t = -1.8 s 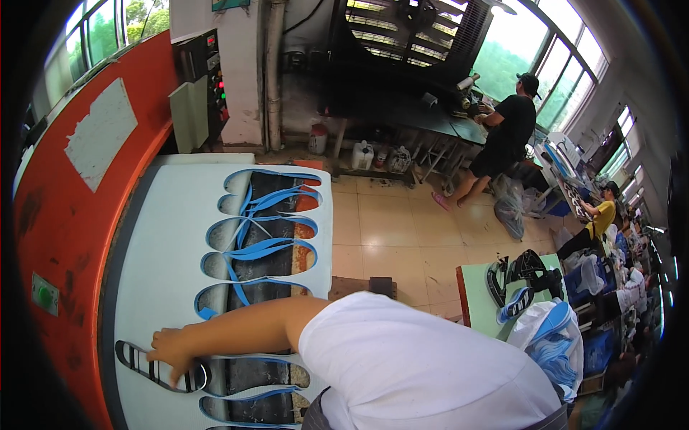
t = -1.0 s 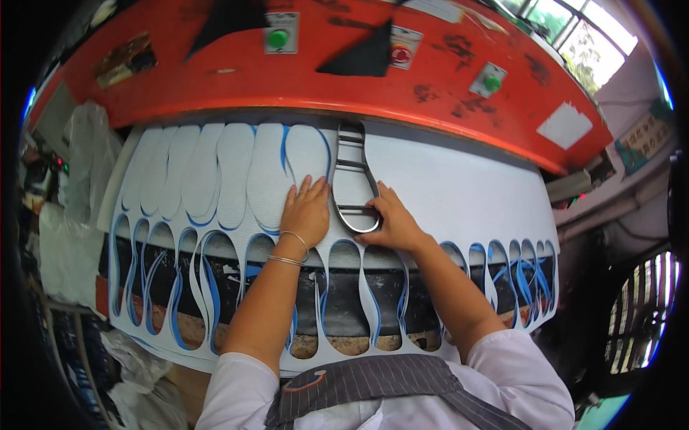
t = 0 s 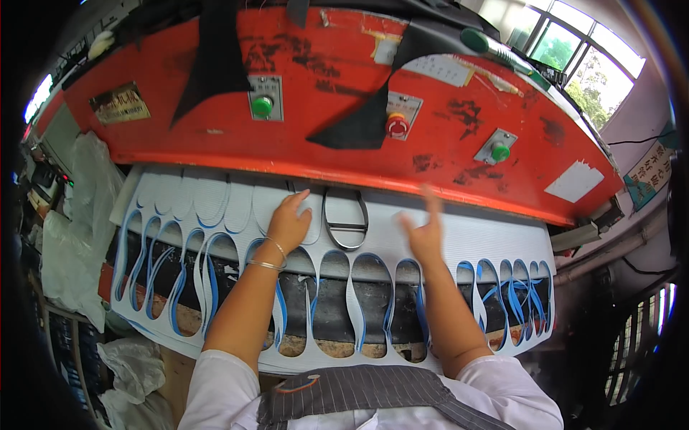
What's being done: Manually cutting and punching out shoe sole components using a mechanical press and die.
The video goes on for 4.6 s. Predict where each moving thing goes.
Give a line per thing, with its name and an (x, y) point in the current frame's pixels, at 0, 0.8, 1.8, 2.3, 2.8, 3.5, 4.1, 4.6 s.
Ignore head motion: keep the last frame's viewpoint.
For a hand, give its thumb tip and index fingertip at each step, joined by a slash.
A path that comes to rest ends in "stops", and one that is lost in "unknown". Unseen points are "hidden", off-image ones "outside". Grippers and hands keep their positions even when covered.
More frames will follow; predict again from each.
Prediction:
metal sole-shaped cutting die: (344, 210) hidden (338, 150) (363, 126) (369, 119) (376, 110) (445, 215) (379, 182)
stack of white and blue foam sheets: (328, 247) (322, 241) (330, 232) stops
left hand: (307, 208)/(308, 192) (333, 312)/(322, 310) (337, 178)/(337, 171) (343, 158)/(338, 157) (356, 177)/(351, 167) (350, 164)/(331, 153) (328, 162)/(333, 148) (340, 174)/(343, 160)
right hand: (394, 216)/(422, 187) (366, 336)/(373, 311) (338, 181)/(341, 175) (345, 154)/(348, 156) (492, 262)/(485, 232) unknown

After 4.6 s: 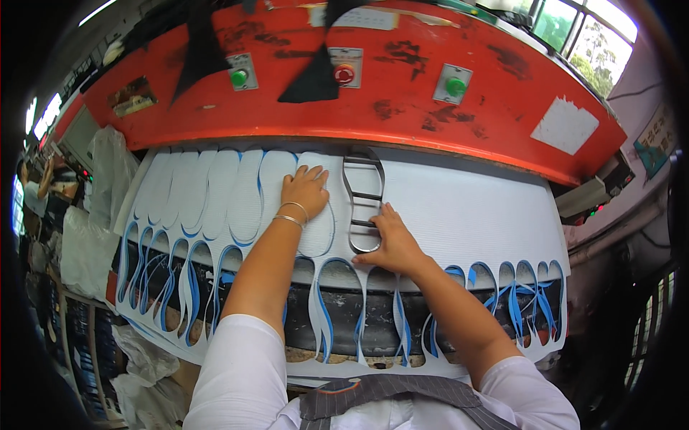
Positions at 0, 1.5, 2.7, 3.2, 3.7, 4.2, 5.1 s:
metal sole-shaped cutting die: (364, 201) (318, 149) (318, 149) (305, 170) (302, 154) (353, 145) (434, 170)
stack of white and blue foam sheets: (323, 253) (323, 253) (318, 213) (305, 221) (305, 221) (305, 221) (353, 204)
left hand: (320, 191)/(324, 172) (201, 96)/(201, 113) (327, 278)/(317, 275) (350, 231)/(346, 227) (350, 225)/(347, 221) (339, 198)/(338, 189) (339, 174)/(337, 154)
right hand: (360, 263)/(374, 225) (473, 63)/(509, 50) (363, 272)/(374, 267) (357, 232)/(361, 224) (361, 228)/(360, 220) (329, 164)/(328, 161) (500, 203)/(510, 209)

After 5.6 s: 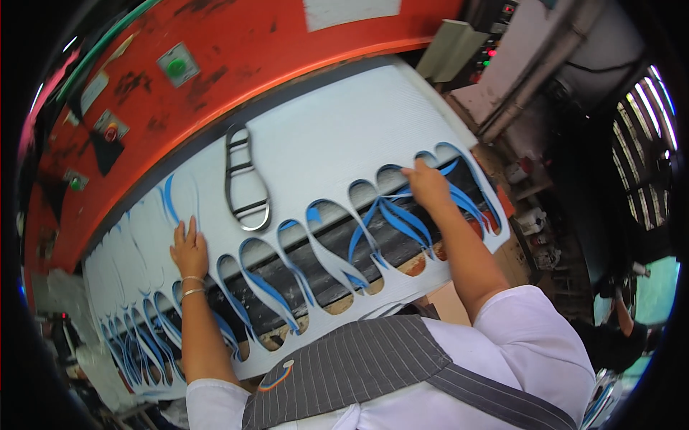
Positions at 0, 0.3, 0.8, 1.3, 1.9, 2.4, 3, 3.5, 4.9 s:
metal sole-shaped cutting die: (245, 180) (245, 180) (217, 212) (218, 223) (203, 239) hidden hidden (219, 220) (282, 177)
stack of white and blue foam sheets: (248, 236) (249, 259) (249, 259) (241, 271) (178, 296) (178, 296) (195, 276) (200, 285) (200, 285)
left hand: (199, 236)/(191, 219) (199, 227)/(195, 203) (213, 237)/(213, 214) (220, 244)/(219, 223) (113, 263)/(116, 257) (175, 280)/(181, 284) (261, 306)/(260, 308) (251, 253)/(244, 245) (227, 187)/(223, 172)
right hand: (404, 170)/(418, 172) (349, 197)/(363, 160) (261, 255)/(255, 221) (259, 263)/(258, 229) (220, 196)/(219, 151) (256, 254)/(265, 242) (278, 304)/(296, 285) (239, 222)/(215, 214) (287, 202)/(291, 162)

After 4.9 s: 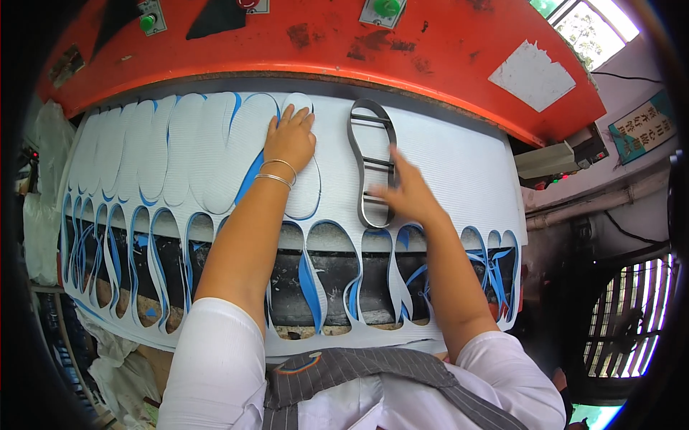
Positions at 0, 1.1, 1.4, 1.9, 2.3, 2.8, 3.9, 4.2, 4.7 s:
metal sole-shaped cutting die: (374, 163) (349, 167) (338, 178) (338, 163) (338, 150) (338, 134) (340, 162) stops
stack of white and blue foam sheets: (274, 217) (230, 223) (141, 221) (141, 221) (236, 216) (254, 192) (265, 219) stops
left hand: (306, 135)/(309, 117) (312, 144)/(312, 134) (252, 162)/(255, 155) (134, 101)/(90, 98) (294, 288)/(280, 288) (297, 308)/(274, 310) (342, 214)/(342, 205) (346, 217)/(319, 182) (346, 224)/(314, 174)
right hand: (371, 191)/(391, 156) (339, 226)/(352, 180) (336, 215)/(360, 156) (374, 137)/(393, 137) (343, 277)/(365, 264) (356, 308)/(370, 288) (330, 164)/(321, 161) (348, 135)/(349, 126) (337, 169)/(334, 166)

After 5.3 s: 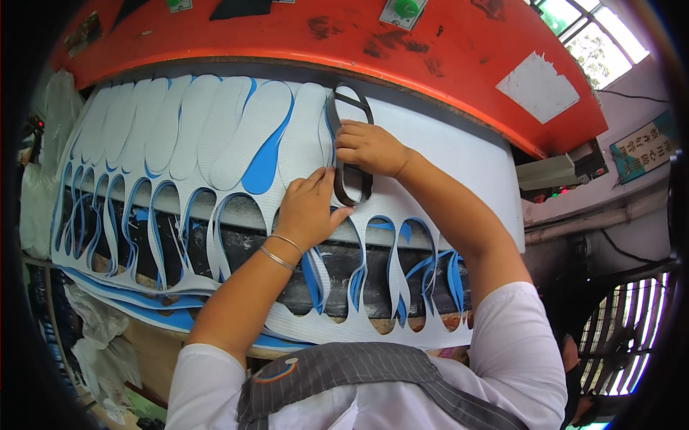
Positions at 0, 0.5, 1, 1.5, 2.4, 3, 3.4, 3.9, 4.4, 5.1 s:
metal sole-shaped cutting die: (351, 145) (407, 153) (389, 152) (389, 159) hidden hidden (394, 201) (385, 227) (375, 220) (440, 197)
stack of white and blue foam sheets: (258, 202) (258, 202) (258, 202) (267, 203) (244, 198) (276, 205) (270, 232) (265, 267) stops
left hand: (348, 209)/(327, 166) (367, 152)/(369, 130) (345, 175)/(356, 155) (347, 181)/(359, 168) (120, 75)/(93, 75) (332, 288)/(316, 290) (342, 334)/(322, 328) (382, 277)/(375, 274) (380, 286)/(376, 282) (399, 223)/(386, 208)
right hand: (346, 158)/(343, 155) (408, 117)/(411, 115) (385, 222)/(401, 178) (383, 224)/(400, 192) (401, 138)/(426, 130) (358, 291)/(380, 285) (397, 328)/(399, 308) (390, 275)/(394, 271) (376, 225)/(348, 205) (457, 182)/(462, 179)

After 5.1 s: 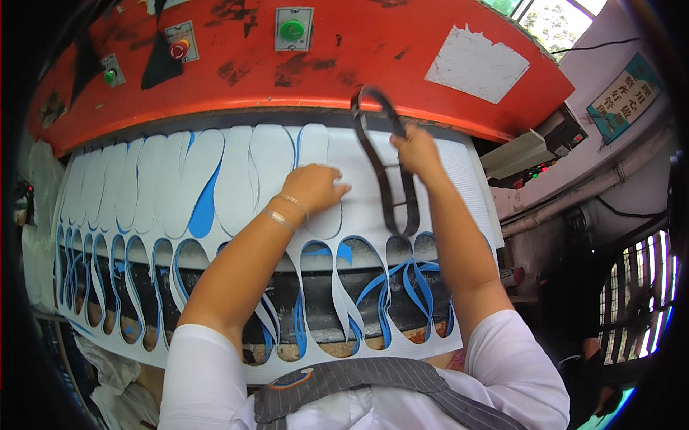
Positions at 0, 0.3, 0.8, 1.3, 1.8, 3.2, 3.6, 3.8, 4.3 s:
metal sole-shaped cutting die: (385, 161) (372, 187) (352, 178) (356, 179) (355, 185) (355, 135) (351, 127) (352, 123) (349, 120)
stack of white and blue foam sheets: (226, 239) (226, 239) (226, 239) (228, 241) (195, 239) (239, 190) (231, 197) stops
left hand: (342, 186)/(331, 177) (317, 159)/(319, 145) (317, 160)/(320, 147) (319, 157)/(323, 143) (133, 166)/(128, 154) (325, 298)/(305, 299) (357, 184)/(354, 179) (359, 185)/(355, 181) (354, 191)/(352, 187)
right hand: (392, 138)/(399, 136) (377, 233)/(385, 192) (351, 241)/(363, 200) (354, 239)/(367, 198) (325, 206)/(347, 153) (368, 297)/(370, 284) (365, 182)/(363, 174) (364, 184)/(365, 178) (364, 188)/(363, 180)

